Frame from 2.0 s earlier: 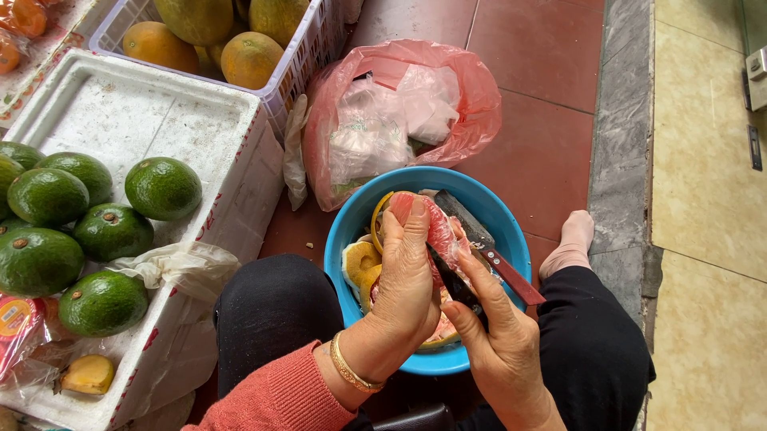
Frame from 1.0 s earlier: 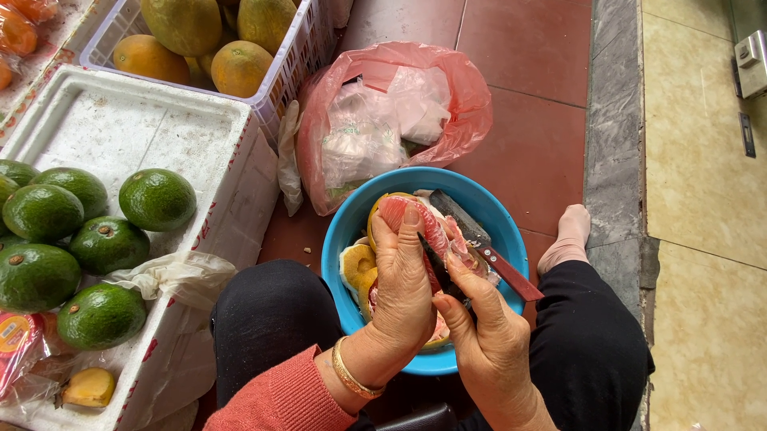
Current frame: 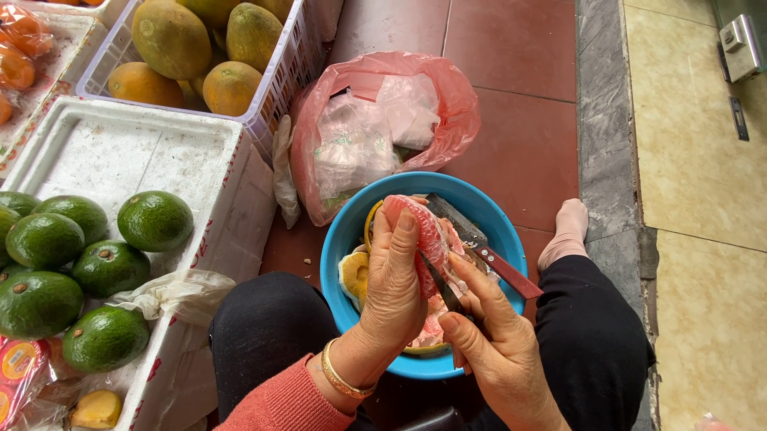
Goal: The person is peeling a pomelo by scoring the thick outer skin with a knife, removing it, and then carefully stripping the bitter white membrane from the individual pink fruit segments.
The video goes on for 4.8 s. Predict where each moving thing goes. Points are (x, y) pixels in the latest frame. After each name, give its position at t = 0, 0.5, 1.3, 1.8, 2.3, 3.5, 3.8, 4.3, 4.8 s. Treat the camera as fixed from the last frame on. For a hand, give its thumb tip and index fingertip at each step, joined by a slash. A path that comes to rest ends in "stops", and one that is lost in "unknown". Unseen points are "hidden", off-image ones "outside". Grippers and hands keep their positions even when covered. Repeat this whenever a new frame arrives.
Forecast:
pink pomelo segment: (428, 239) (428, 235) (445, 255) (453, 259) (451, 250) (442, 249) (440, 251) (446, 262) (448, 268)
small dark-bladed knife with brown handle: (455, 305) (461, 300) (491, 315) (537, 321) (484, 330) (462, 309) (457, 323) (461, 314) (469, 310)
left hand: (403, 220)/(423, 203) (410, 217)/(421, 208) (433, 216)/(452, 216) (439, 218)/(464, 222) (422, 220)/(452, 212) (415, 247)/(431, 224) (412, 247)/(429, 223) (432, 267)/(437, 237) (447, 281)/(437, 246)
right hand: (447, 323)/(454, 259) (439, 312)/(458, 258) (506, 298)/(485, 274) (565, 309)/(530, 273) (487, 356)/(492, 285) (453, 329)/(466, 265) (455, 342)/(457, 277) (460, 339)/(459, 274) (469, 336)/(467, 270)

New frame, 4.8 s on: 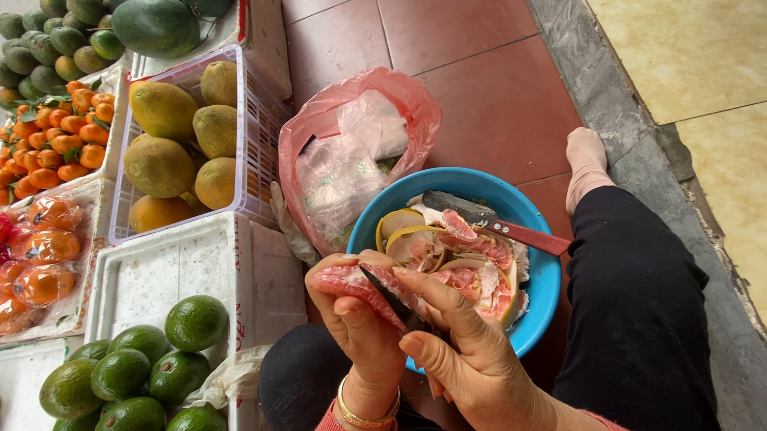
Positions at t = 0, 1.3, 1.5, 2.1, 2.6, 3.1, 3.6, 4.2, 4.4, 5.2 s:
pink pomelo segment: (360, 290) (363, 279) (369, 287) (389, 291) (387, 308) (380, 311) (399, 318) (413, 314) (408, 309) (406, 323)
small dark-bladed knife with brown handle: (410, 320) (479, 335) (489, 335) (434, 334) (430, 334) (422, 333) (435, 330) (467, 341) (458, 344) (447, 350)
left hand: (340, 309)/(358, 266) (319, 267)/(352, 242) (316, 272)/(368, 253) (352, 283)/(389, 268) (361, 308)/(391, 282) (355, 313)/(385, 288) (375, 302)/(401, 290) (396, 295)/(418, 290) (389, 293)/(410, 285) (385, 314)/(410, 298)
right hand: (413, 346)/(402, 279) (479, 306)/(454, 280) (475, 297)/(459, 258) (435, 363)/(426, 289) (425, 362)/(421, 292) (426, 362)/(417, 294) (446, 362)/(426, 317) (484, 360)/(447, 306) (467, 373)/(449, 300) (458, 383)/(437, 312)

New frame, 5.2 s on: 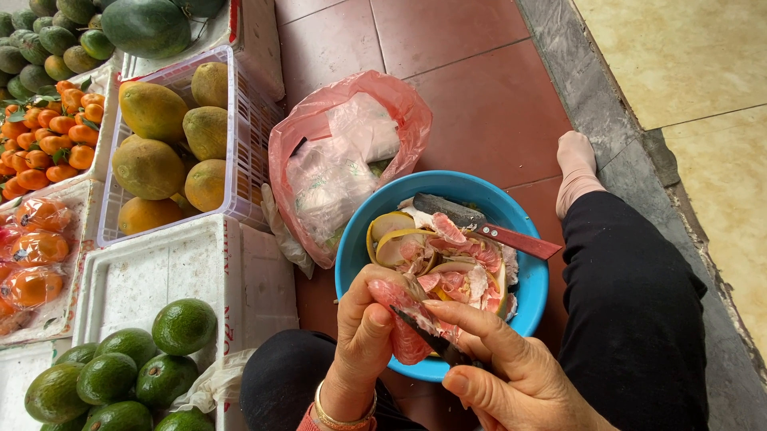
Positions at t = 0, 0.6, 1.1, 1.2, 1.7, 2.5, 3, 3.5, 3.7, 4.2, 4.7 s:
pink pomelo segment: (401, 321) (402, 326) (395, 326) (400, 328) (405, 332) (417, 331) (379, 290) (357, 279) (356, 270) (358, 266) (412, 252)
small dark-bladed knife with brown handle: (443, 348) (437, 351) (437, 351) (438, 351) (440, 349) (520, 374) (447, 354) (485, 309) (448, 314) (444, 324) (444, 324)
left hand: (379, 312)/(406, 297) (378, 321)/(404, 306) (373, 331)/(397, 308) (380, 335)/(402, 307) (390, 337)/(410, 308) (393, 316)/(418, 309) (342, 268)/(373, 267) (317, 250)/(357, 266) (316, 245)/(350, 254) (314, 241)/(349, 261) (367, 222)/(408, 214)
right hand: (454, 381)/(433, 310) (441, 378)/(424, 308) (439, 384)/(427, 312) (440, 385)/(427, 314) (437, 379)/(422, 317) (491, 327)/(456, 310) (451, 365)/(431, 276) (474, 285)/(453, 258) (445, 330)/(441, 290) (487, 293)/(459, 264) (430, 260)/(432, 223)

